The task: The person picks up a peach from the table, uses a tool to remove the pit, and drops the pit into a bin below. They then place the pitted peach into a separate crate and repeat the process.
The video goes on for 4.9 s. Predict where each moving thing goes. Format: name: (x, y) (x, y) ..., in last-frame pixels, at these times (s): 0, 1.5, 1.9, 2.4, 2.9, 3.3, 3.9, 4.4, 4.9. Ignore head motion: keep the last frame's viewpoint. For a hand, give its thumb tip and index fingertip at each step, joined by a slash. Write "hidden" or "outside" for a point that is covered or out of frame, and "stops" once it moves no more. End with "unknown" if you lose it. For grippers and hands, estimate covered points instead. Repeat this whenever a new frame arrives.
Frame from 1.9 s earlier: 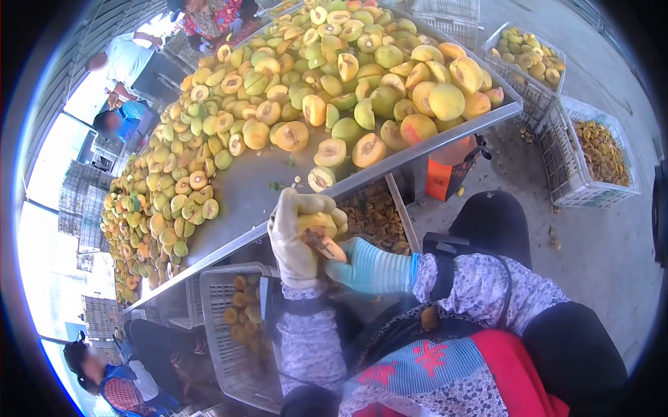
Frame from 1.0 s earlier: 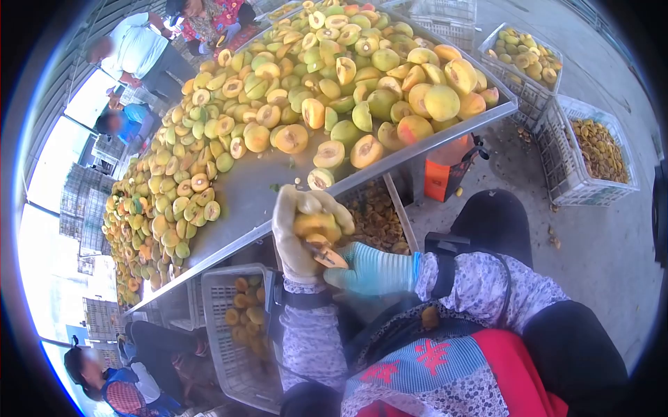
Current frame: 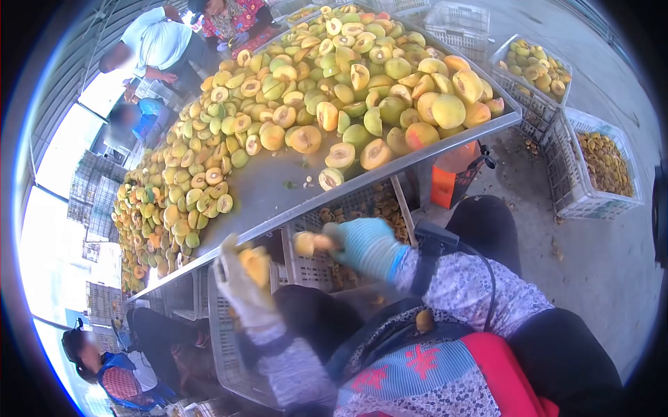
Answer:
pitting tool with wooden handle: (320, 242) (334, 192) (330, 200) (323, 219) (325, 228) (330, 235) (324, 243) (326, 246) (323, 254)
small pale green peach half: (331, 179) (310, 206) (306, 202) (307, 212) (310, 218) (314, 224) (316, 229) (312, 232) (306, 239)
left hand: (252, 249)/(241, 238) (265, 189)/(290, 169) (288, 189)/(303, 179) (260, 201)/(302, 185) (263, 201)/(307, 201) (280, 192)/(317, 204) (292, 190)/(321, 193) (270, 193)/(309, 193) (263, 206)/(309, 204)
right hand: (332, 245)/(333, 235) (324, 207)/(328, 199) (322, 208)/(323, 199) (327, 233)/(333, 219) (327, 241)/(333, 229) (331, 249)/(334, 244) (317, 256)/(319, 267) (322, 258)/(323, 260) (322, 268)/(330, 280)

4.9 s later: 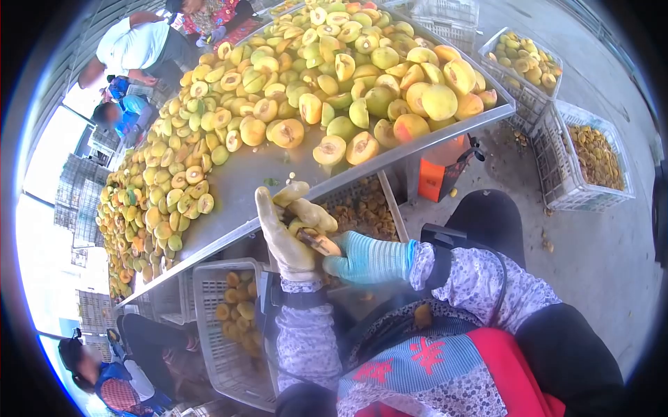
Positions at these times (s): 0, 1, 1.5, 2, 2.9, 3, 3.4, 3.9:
pitting tool with wooden handle: (322, 243) (335, 269) (324, 220) (360, 173) (312, 217) (312, 219) (317, 229) (319, 229)
small pale green peach half: (304, 228) (281, 231) hidden hidden hidden hidden hidden hidden
yellow-green peach half: (330, 150) (330, 150) (330, 150) (323, 148) (294, 206) (295, 208) (305, 215) (303, 220)
left hand: (256, 193)/(306, 190) (244, 207)/(261, 190) (203, 251)/(196, 241) (327, 142)/(319, 132) (253, 187)/(287, 182) (256, 187)/(290, 185) (270, 181)/(309, 187) (269, 184)/(308, 200)
right hand: (322, 259)/(330, 271) (343, 279)/(347, 272) (332, 232)/(341, 223) (354, 188)/(365, 181) (311, 227)/(319, 221) (310, 233)/(313, 226) (309, 235)/(313, 241) (320, 247)/(317, 245)

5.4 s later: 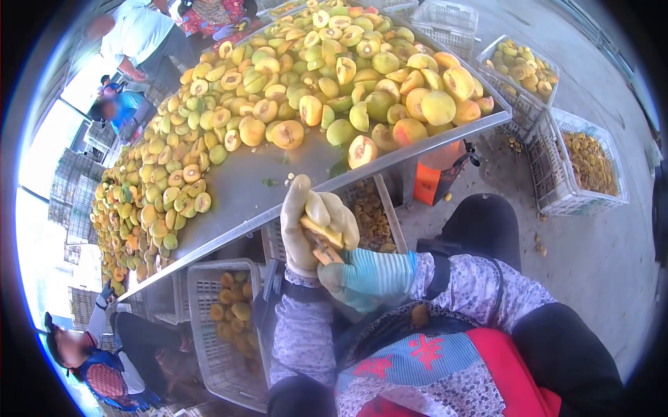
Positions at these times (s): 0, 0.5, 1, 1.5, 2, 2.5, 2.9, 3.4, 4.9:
pitting tool with wooden handle: (325, 253) (341, 233) (346, 210) (348, 231) (326, 193) (316, 207) (318, 216) (316, 219) (317, 240)
yellow-green peach half: (322, 231) (263, 227) hidden hidden hidden hidden hidden hidden hidden
green peach half: (341, 132) (341, 132) (341, 132) (334, 116) (295, 186) (295, 196) (299, 203) (298, 205) (305, 226)
left hand: (297, 181)/(316, 220) (244, 212)/(251, 198) (210, 218)/(203, 214) (354, 133)/(341, 117) (271, 168)/(292, 153) (258, 179)/(278, 166) (266, 182)/(277, 165) (264, 185)/(272, 165) (279, 185)/(303, 209)
right hand: (325, 277)/(333, 287) (344, 248)/(356, 239) (350, 221)/(360, 211) (354, 238)/(361, 225) (328, 210)/(331, 195) (318, 221)/(326, 213) (313, 226)/(322, 221) (310, 228)/(316, 223) (318, 260)/(321, 273)

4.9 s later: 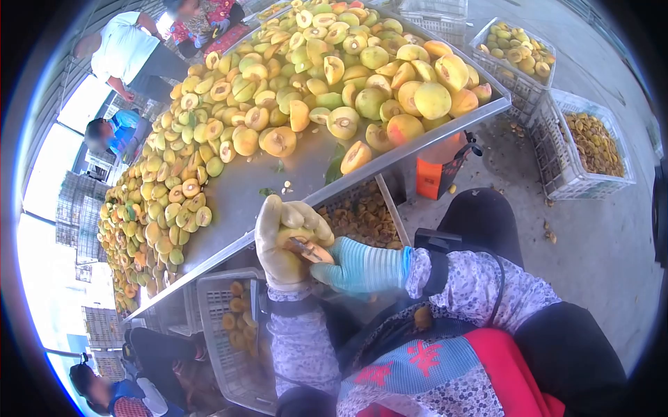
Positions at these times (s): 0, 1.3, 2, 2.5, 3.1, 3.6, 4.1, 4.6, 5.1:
pitting tool with wooden handle: (313, 251) (333, 266) (330, 257) (333, 252) (321, 267) (344, 255) (339, 235) (309, 213) (304, 230)
green peach half: (297, 240) (324, 247) (319, 235) (281, 223) hidden hidden hidden hidden hidden
orange peach half: (356, 157) (356, 157) (356, 157) (356, 157) (356, 157) (356, 157) (329, 153) (284, 213) (285, 223)
left hand: (267, 202)/(294, 223) (309, 208)/(332, 241) (286, 196)/(315, 221) (242, 214)/(265, 194) (214, 297)/(205, 293) (369, 142)/(350, 129) (331, 148)/(321, 130) (245, 198)/(270, 179) (243, 203)/(267, 197)
right hand: (315, 273)/(320, 284) (328, 282)/(323, 277) (331, 274)/(330, 278) (338, 266)/(344, 249) (330, 278)/(334, 264) (357, 265)/(355, 250) (353, 242)/(350, 229) (315, 228)/(321, 209) (305, 242)/(313, 225)

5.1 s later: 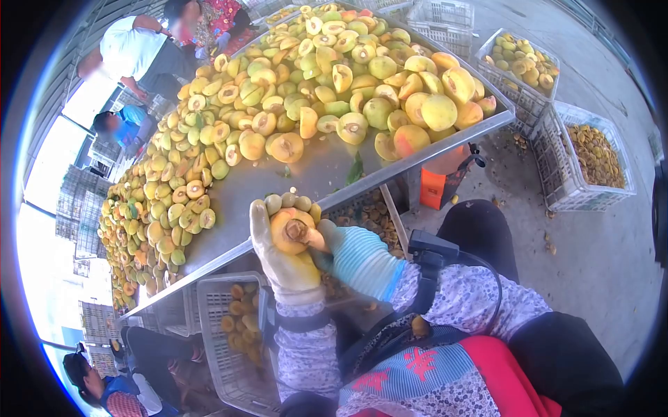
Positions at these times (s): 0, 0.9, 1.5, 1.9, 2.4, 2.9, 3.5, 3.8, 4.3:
pitting tool with wooden handle: (310, 237) (311, 251) (311, 258) (319, 259) (322, 264) (325, 267) (329, 255) (339, 260) (341, 240)
orange peach half: (292, 229) (295, 241) (298, 241) (309, 240) (315, 244) (285, 229) (249, 310) hidden hidden
left hand: (252, 207)/(275, 202) (260, 217)/(284, 219) (264, 210)/(291, 222) (278, 207)/(302, 224) (284, 206)/(309, 230) (251, 212)/(273, 206) (231, 285)/(224, 272) (313, 224)/(312, 224) (297, 143)/(276, 141)
right hand: (311, 249)/(319, 232) (309, 265)/(319, 253) (313, 278)/(314, 278) (323, 283)/(328, 290) (323, 291)/(319, 290) (326, 289)/(333, 296) (330, 267)/(341, 258) (350, 266)/(356, 253) (351, 250)/(356, 236)

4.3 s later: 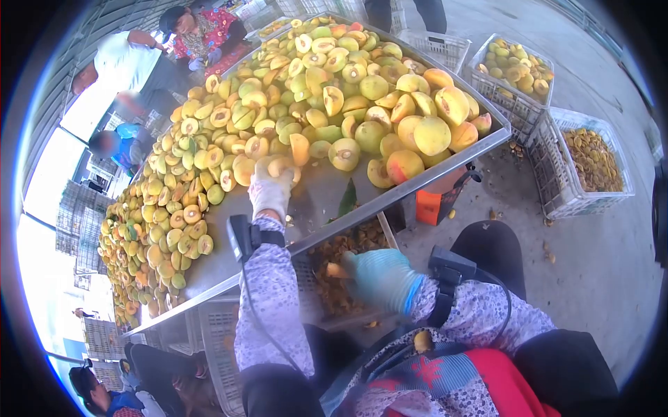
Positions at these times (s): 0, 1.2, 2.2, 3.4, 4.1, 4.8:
pitting tool with wooden handle: (336, 270) (307, 273) (308, 277) (318, 298) (328, 302) (322, 299)
large yellow-orange peach half: (280, 169) (290, 268) (293, 274) (310, 290) (324, 295) (307, 286)
left hand: (290, 170)/(269, 168) (249, 253)/(272, 237) (249, 259)/(279, 244) (268, 261)/(302, 268) (297, 258)/(324, 276) (270, 254)/(300, 257)
right hand: (346, 280)/(352, 265) (310, 287)/(317, 272) (313, 296)/(317, 283) (324, 319)/(321, 317) (327, 327)/(320, 321) (326, 319)/(326, 316)

